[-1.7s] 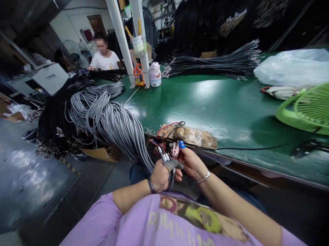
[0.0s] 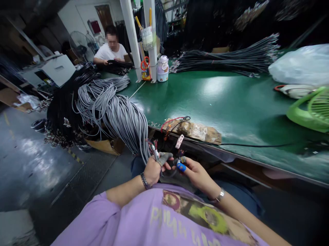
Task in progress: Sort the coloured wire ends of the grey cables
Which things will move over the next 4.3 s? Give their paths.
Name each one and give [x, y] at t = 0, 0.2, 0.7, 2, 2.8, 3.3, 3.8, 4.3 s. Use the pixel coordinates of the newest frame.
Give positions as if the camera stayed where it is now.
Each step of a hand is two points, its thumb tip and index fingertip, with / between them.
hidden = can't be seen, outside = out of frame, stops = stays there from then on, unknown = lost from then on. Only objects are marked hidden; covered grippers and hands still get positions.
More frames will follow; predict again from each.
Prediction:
bunch of grey cables with coloured wire ends: [158, 158] [163, 158] [165, 158] [165, 156] [163, 156] [167, 159] [166, 158] [164, 156]
left hand: [169, 154]/[172, 157] [176, 160]/[178, 161] [178, 159]/[177, 163] [178, 156]/[176, 164] [176, 156]/[174, 163] [180, 164]/[175, 169] [180, 160]/[176, 168] [177, 156]/[173, 163]
right hand: [178, 164]/[176, 166] [175, 167]/[174, 170] [180, 159]/[180, 160] [178, 156]/[180, 159] [178, 155]/[179, 159] [175, 159]/[175, 160] [176, 157]/[177, 160] [177, 157]/[180, 161]

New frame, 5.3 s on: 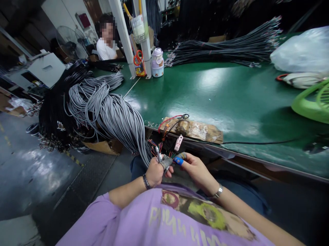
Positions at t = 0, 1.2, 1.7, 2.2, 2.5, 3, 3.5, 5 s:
bunch of grey cables with coloured wire ends: [160, 159] [167, 152] [165, 158] stops
left hand: [173, 157]/[170, 164] [182, 157]/[180, 163] [181, 159]/[180, 166] [181, 155]/[181, 162] [181, 156]/[180, 162] [179, 155]/[178, 161] [180, 153]/[182, 160] [178, 154]/[178, 161]
right hand: [175, 159]/[177, 162] [181, 135]/[173, 141] [182, 140]/[176, 146] unknown

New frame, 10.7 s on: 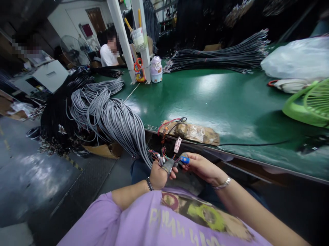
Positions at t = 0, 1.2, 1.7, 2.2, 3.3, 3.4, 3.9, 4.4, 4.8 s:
bunch of grey cables with coloured wire ends: [161, 161] [163, 160] [164, 154] [166, 153] [171, 165] [169, 162] [168, 163] [162, 162] [161, 163]
left hand: [173, 158]/[176, 166] [177, 159]/[179, 167] [178, 153]/[179, 161] [177, 155]/[178, 162] [188, 171]/[181, 180] [183, 165]/[180, 174] [184, 168]/[180, 174] [174, 160]/[176, 166] [173, 159]/[175, 168]
right hand: [183, 158]/[185, 163] [183, 146]/[180, 152] [183, 138]/[177, 149] unknown

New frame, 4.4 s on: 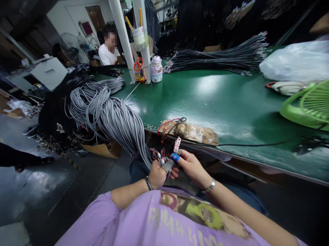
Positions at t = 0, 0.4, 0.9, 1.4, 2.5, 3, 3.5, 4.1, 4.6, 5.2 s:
bunch of grey cables with coloured wire ends: [161, 161] [160, 162] [157, 158] [163, 154] [164, 158] [164, 157] [164, 161] [161, 161] [161, 157] [165, 156]
right hand: [172, 154]/[174, 159] [173, 157]/[175, 160] [183, 144]/[177, 152] [182, 139]/[174, 149] [181, 138]/[174, 145] [180, 138]/[174, 143] [176, 159]/[176, 161] [175, 157]/[177, 161] [180, 140]/[177, 147] [181, 140]/[176, 144]

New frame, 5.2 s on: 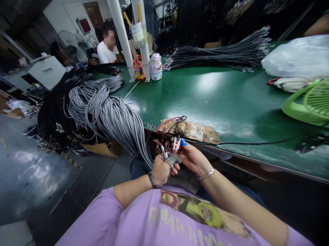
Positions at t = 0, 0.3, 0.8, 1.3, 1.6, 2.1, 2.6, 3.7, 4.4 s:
bunch of grey cables with coloured wire ends: [165, 156] [163, 158] [164, 161] [161, 161] [159, 159] [164, 156] [164, 156] [164, 163] [159, 158]
left hand: [178, 154]/[179, 161] [176, 156]/[178, 164] [176, 159]/[175, 169] [173, 157]/[174, 168] [170, 155]/[172, 164] [177, 154]/[180, 162] [177, 154]/[179, 163] [177, 161]/[175, 171] [170, 155]/[173, 162]
right hand: [181, 139]/[176, 143] [183, 143]/[176, 148] [172, 156]/[173, 159] [172, 155]/[175, 160] [175, 156]/[176, 160] [182, 138]/[170, 147] [181, 137]/[173, 145] [173, 158]/[176, 161] [184, 149]/[185, 152]

